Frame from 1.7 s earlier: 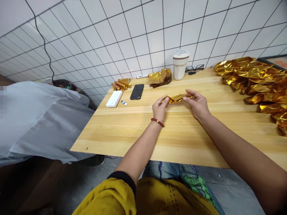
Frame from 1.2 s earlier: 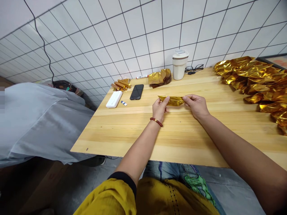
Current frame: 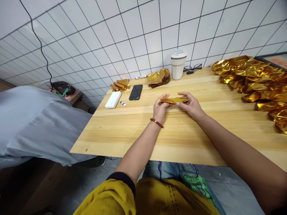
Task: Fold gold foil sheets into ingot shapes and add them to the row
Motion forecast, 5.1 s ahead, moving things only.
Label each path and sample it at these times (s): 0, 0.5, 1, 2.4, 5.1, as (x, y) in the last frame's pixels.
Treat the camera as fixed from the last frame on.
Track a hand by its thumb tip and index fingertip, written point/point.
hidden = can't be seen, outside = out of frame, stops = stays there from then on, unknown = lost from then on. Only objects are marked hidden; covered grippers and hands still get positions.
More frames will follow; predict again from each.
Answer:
left hand: (170, 102)/(167, 95) (172, 100)/(171, 97) (167, 97)/(165, 95) stops
right hand: (176, 104)/(178, 94) (176, 103)/(179, 93) (179, 102)/(177, 97) (182, 96)/(180, 89) (183, 95)/(186, 96)

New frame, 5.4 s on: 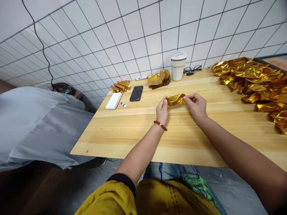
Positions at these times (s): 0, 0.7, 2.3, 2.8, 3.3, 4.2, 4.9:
gold foil sheet with tan paper back: hidden hidden hidden hidden (153, 77) (164, 100) (166, 107)
right hand: (184, 97)/(186, 98) (189, 94)/(191, 95) (168, 107)/(165, 106) (167, 104)/(167, 104) (167, 103)/(166, 105) (182, 90)/(174, 96) (178, 97)/(181, 89)

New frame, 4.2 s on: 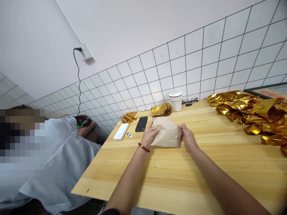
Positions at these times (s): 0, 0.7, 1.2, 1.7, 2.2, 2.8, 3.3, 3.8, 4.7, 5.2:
gold foil sheet with tan paper back: (167, 132) (169, 139) (167, 138) (168, 130) (165, 133) (171, 129) (168, 132) stops
left hand: (161, 130)/(156, 118) (161, 137)/(156, 124) (159, 134)/(152, 122) (165, 135)/(164, 131) (166, 134)/(166, 131) (158, 133)/(161, 127) (162, 132)/(160, 129) (163, 133)/(160, 132) (166, 138)/(164, 132) (164, 135)/(164, 133)
right hand: (181, 124)/(176, 127) (178, 130)/(181, 122) (175, 132)/(174, 129) (179, 129)/(180, 122) (169, 137)/(167, 132) (178, 129)/(182, 127) (172, 134)/(176, 126) (173, 134)/(178, 123) (174, 133)/(176, 130) (174, 134)/(174, 129)

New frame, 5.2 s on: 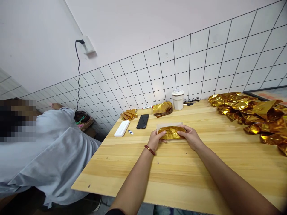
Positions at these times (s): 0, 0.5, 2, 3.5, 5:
left hand: (167, 133)/(166, 131) (164, 133)/(164, 130) (160, 128)/(165, 129) (169, 136)/(158, 120) (160, 127)/(160, 129)
right hand: (176, 132)/(176, 128) (178, 131)/(178, 129) (179, 134)/(178, 132) (185, 125)/(187, 122) (176, 130)/(179, 121)

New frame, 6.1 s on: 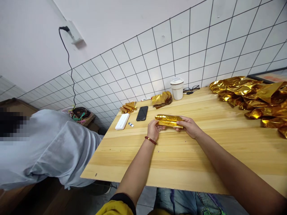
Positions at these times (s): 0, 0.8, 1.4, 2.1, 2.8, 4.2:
gold foil sheet with tan paper back: (170, 121) (169, 120) (167, 114) (167, 117) (165, 122) (165, 120)
left hand: (158, 119)/(159, 120) (161, 119)/(154, 116) (163, 118)/(162, 115) (163, 125)/(161, 116) (162, 119)/(162, 116) (161, 120)/(165, 116)
right hand: (176, 122)/(172, 118) (173, 127)/(170, 123) (173, 121)/(181, 107) (175, 119)/(178, 110) (172, 122)/(173, 119) (172, 126)/(170, 127)

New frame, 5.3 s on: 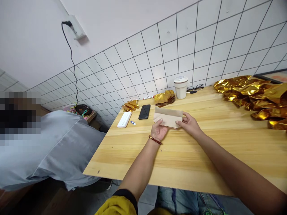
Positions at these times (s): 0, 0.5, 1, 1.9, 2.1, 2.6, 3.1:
gold foil sheet with tan paper back: (168, 118) (168, 118) (166, 117) (168, 114) (169, 116) (173, 115) (174, 115)
left hand: (163, 119)/(164, 114) (165, 118)/(164, 115) (164, 119)/(163, 115) (166, 113)/(166, 112) (169, 116)/(167, 114) (174, 117)/(173, 113) (169, 115)/(172, 113)
right hand: (175, 122)/(178, 112) (179, 117)/(178, 112) (174, 123)/(178, 112) (176, 120)/(180, 115) (177, 120)/(180, 114) (177, 120)/(179, 117) (178, 122)/(175, 120)

